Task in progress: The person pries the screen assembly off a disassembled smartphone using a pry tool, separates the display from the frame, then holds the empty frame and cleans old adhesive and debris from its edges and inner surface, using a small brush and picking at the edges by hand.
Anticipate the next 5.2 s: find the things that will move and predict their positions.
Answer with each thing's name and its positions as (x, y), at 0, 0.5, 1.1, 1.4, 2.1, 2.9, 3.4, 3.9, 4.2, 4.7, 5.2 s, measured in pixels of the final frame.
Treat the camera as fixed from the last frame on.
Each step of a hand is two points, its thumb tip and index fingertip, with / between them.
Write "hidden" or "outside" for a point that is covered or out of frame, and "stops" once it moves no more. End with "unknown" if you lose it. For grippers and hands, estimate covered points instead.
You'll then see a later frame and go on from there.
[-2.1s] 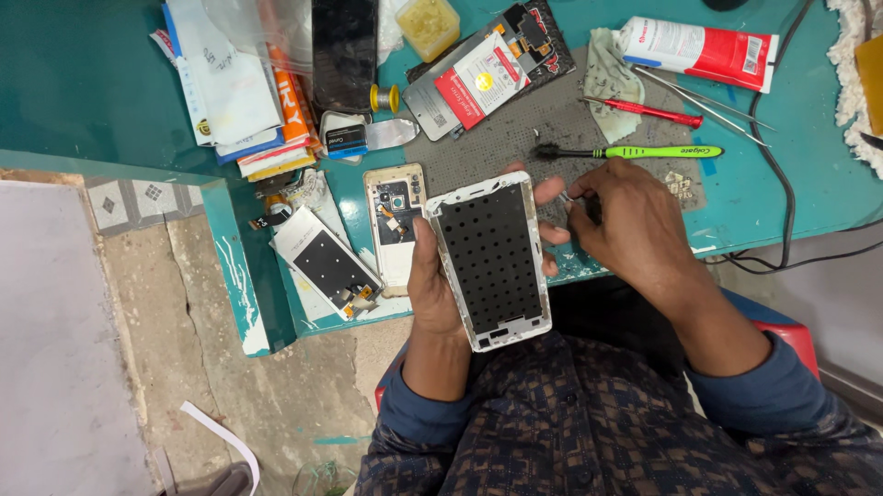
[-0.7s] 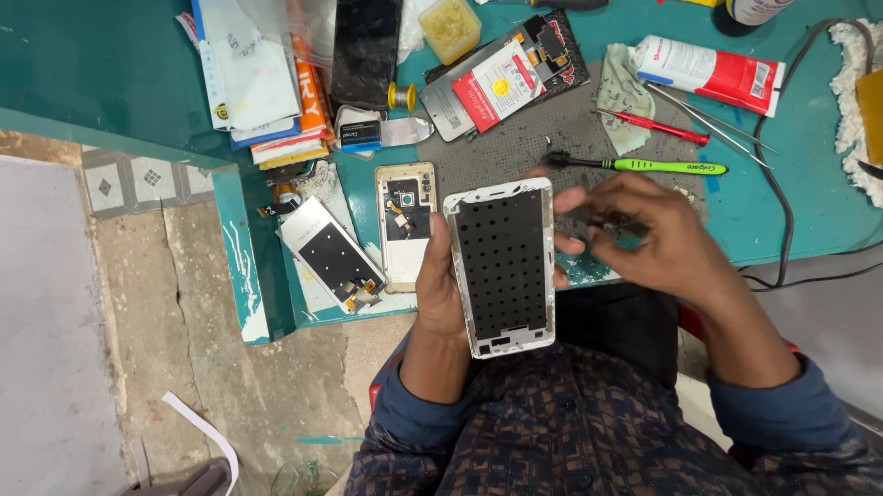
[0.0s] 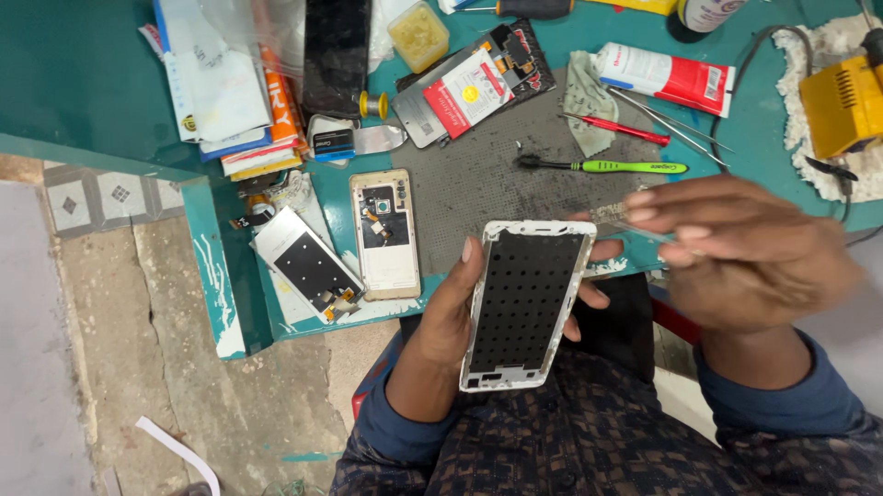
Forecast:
white phone frame with black perforated panel: (527, 303) (528, 309) (525, 305) (527, 308) (512, 293) (512, 290) (513, 290) (510, 280) (511, 276) (512, 274) (516, 266)
thin metal pry blade: (629, 226) (593, 243) (585, 225) (591, 213) (564, 216) (565, 196) (563, 195) (557, 188) (558, 186) (573, 183) hidden
left hand: (466, 236)/(576, 223) (469, 238)/(575, 255) (482, 233)/(574, 257) (491, 235)/(582, 248) (477, 221)/(554, 240) (485, 217)/(566, 220) (491, 212)/(573, 225) (482, 200)/(564, 209) (478, 195)/(563, 197) (477, 193)/(567, 197) (480, 202)/(550, 213)
right hand: (655, 238)/(675, 223) (599, 260)/(615, 234) (592, 236)/(608, 217) (609, 213)/(613, 198) (582, 230)/(587, 216) (574, 190)/(573, 183) (564, 188)/(564, 191) (564, 177)/(560, 178) (570, 174)/(566, 175) (579, 185)/(585, 180) (559, 240)/(554, 227)

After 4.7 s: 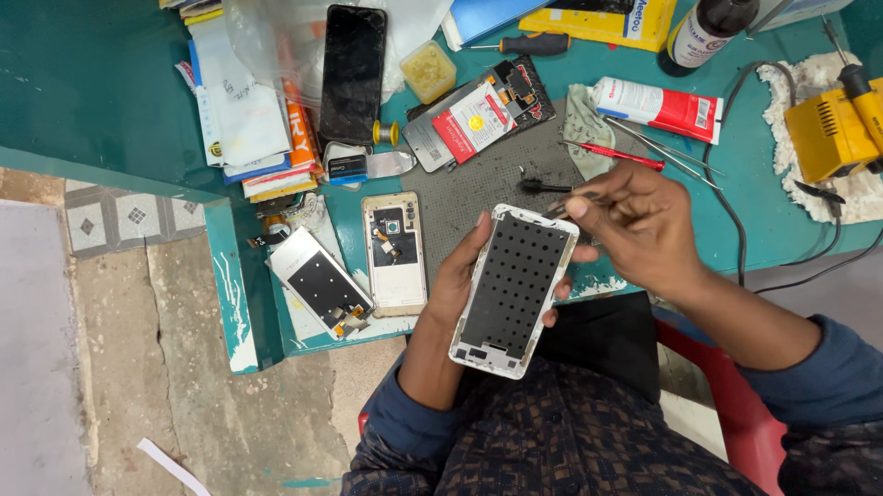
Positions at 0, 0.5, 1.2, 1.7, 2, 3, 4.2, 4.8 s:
white phone frame with black perforated panel: (515, 289) (518, 282) (510, 277) (489, 264) (479, 266) (528, 305) (529, 307) (527, 299)
thin metal pry blade: (571, 204) hidden hidden hidden hidden (598, 216) (558, 210) (551, 211)
small white screen shard: hidden hidden hidden (526, 237) (530, 230) (540, 209) stops
left hand: (481, 213)/(566, 217) (484, 221)/(550, 232) (495, 228)/(542, 213) (453, 219)/(506, 195) (420, 209)/(503, 184) (476, 241)/(576, 247) (499, 231)/(572, 228) (499, 226)/(570, 232)
right hand: (577, 206)/(583, 201) (559, 257)/(553, 243) (541, 222)/(536, 197) (540, 249)/(547, 233) (567, 226)/(567, 215) (612, 202)/(635, 192) (559, 213)/(567, 214) (557, 209)/(562, 209)

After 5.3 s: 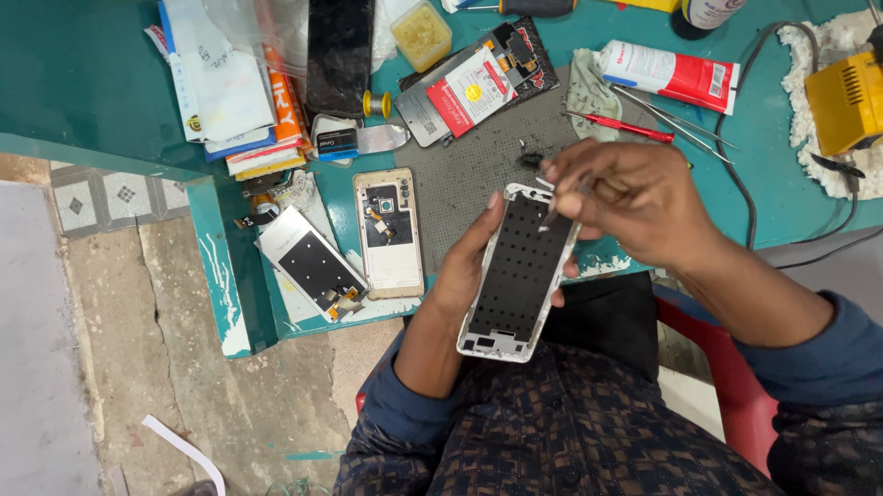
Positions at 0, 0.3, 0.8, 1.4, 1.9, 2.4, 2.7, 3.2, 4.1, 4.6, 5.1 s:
white phone frame with black perforated panel: (520, 271) (522, 277) (523, 281) (530, 284) (521, 278) (525, 283) (527, 284) (528, 289) stops
thin metal pry blade: (563, 203) (572, 178) (569, 176) (561, 188) (582, 194) (577, 188) (576, 188) (566, 193) (574, 193) (581, 202) (586, 203)
left hand: (493, 192)/(570, 203) (488, 199)/(571, 199) (492, 201)/(573, 203) (505, 202)/(582, 211) (493, 200)/(574, 206) (499, 205)/(578, 205) (501, 207)/(580, 208) (510, 211)/(589, 228) (506, 210)/(589, 221) (514, 214)/(592, 229) (514, 210)/(592, 225)
right hand: (567, 201)/(565, 191) (581, 174)/(586, 163) (572, 182)/(578, 173) (561, 194)/(558, 183) (589, 199)/(588, 181) (584, 192)/(583, 178) (582, 190)/(581, 176) (573, 198)/(559, 185) (580, 199)/(572, 182) (586, 207)/(574, 191) (594, 212)/(580, 201)

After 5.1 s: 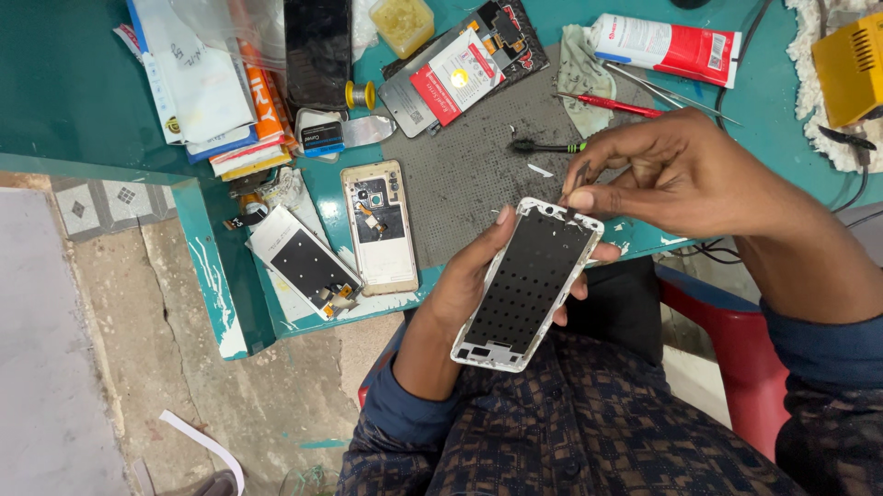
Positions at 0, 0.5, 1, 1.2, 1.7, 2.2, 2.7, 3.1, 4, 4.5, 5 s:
white phone frame with black perforated panel: (527, 282) (522, 280) (507, 280) (504, 282) (507, 280) (502, 281) (504, 274) (492, 264) (482, 264) (493, 266) (493, 265)
thin metal pry blade: (575, 193) (590, 174) (552, 173) stops
left hand: (502, 203)/(584, 214) (483, 199)/(578, 211) (457, 201)/(557, 210) (455, 205)/(560, 211) (462, 210)/(547, 228) (468, 219)/(542, 231) (472, 216)/(532, 232) (436, 199)/(531, 192) (425, 201)/(519, 187) (446, 211)/(518, 206) (459, 207)/(522, 228)
right hand: (584, 202)/(570, 191) (603, 163)/(599, 152) (554, 179)/(557, 169) (553, 174)/(556, 165) (555, 225)/(564, 201) (540, 227)/(548, 208) (521, 215)/(532, 202) (567, 177)/(578, 169) (551, 158)/(564, 154) (503, 213)/(517, 199) (516, 201)/(512, 184)

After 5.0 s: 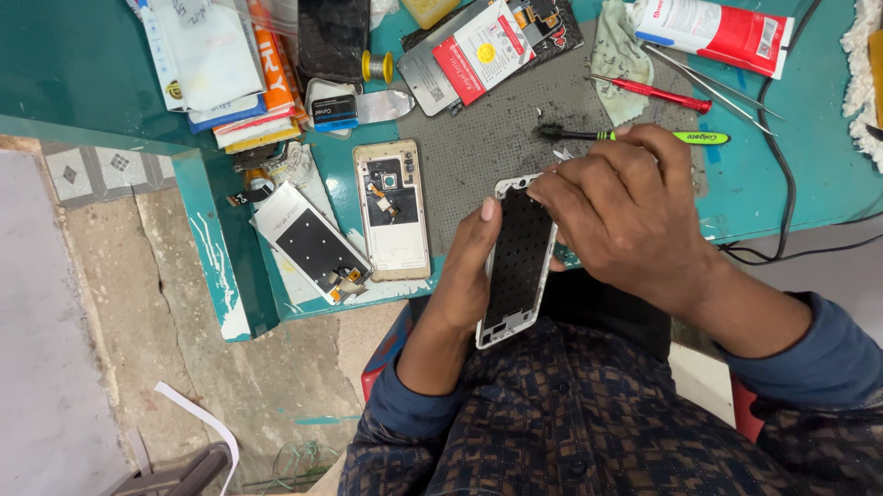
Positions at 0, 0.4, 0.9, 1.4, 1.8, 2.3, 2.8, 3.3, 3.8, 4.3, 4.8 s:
white phone frame with black perforated panel: (516, 260) (521, 255) (498, 240) (492, 239) (495, 230) (513, 226) (513, 215) (511, 212) (513, 211) (515, 208) (514, 235)
green and black toothbrush: (629, 136) (629, 136) (629, 136) (632, 136) (629, 135) (593, 159) (606, 157) (625, 146) (649, 146) (631, 149) (661, 120)
left hand: (485, 198)/(547, 222) (488, 188)/(547, 206) (438, 169)/(534, 154) (439, 174)/(522, 154) (451, 163)/(522, 155) (470, 152)/(539, 157) (467, 141)/(542, 147) (470, 139)/(540, 149) (473, 139)/(546, 155) (471, 139)/(544, 150) (454, 162)/(559, 151)
right hand: (546, 194)/(544, 176) (541, 180)/(547, 161) (612, 139)/(614, 130) (599, 137)/(621, 133) (607, 142)/(604, 121) (563, 162)/(571, 156) (573, 158)/(586, 152) (583, 148)/(600, 142) (604, 147)/(616, 145) (598, 157)/(612, 146) (623, 125)/(639, 119)

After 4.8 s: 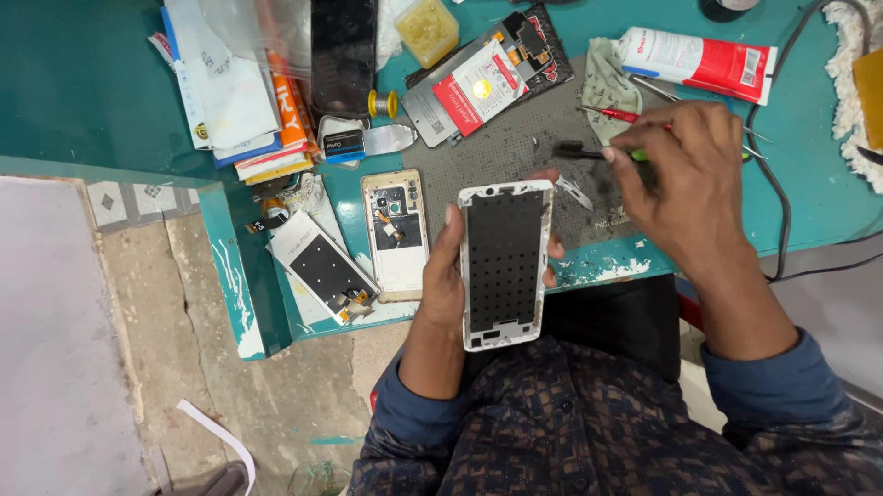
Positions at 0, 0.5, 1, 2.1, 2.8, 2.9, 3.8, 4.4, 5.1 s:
white phone frame with black perforated panel: (505, 265) (512, 249) (509, 249) (499, 253) (472, 257) (470, 257) (488, 274) (494, 274) (510, 281)
left hand: (447, 199)/(547, 185) (470, 184)/(543, 189) (469, 184)/(537, 184) (457, 185)/(525, 191) (418, 191)/(502, 173) (416, 194)/(498, 174) (433, 209)/(529, 198) (440, 207)/(534, 197) (462, 212)/(547, 229)
right hand: (609, 158)/(624, 153) (548, 194)/(526, 173) (537, 191)/(529, 171) (521, 202)/(524, 186) (571, 166)/(588, 154) (573, 160)/(588, 148) (576, 205)/(583, 188) (587, 163)/(585, 146) (566, 205)/(578, 191)

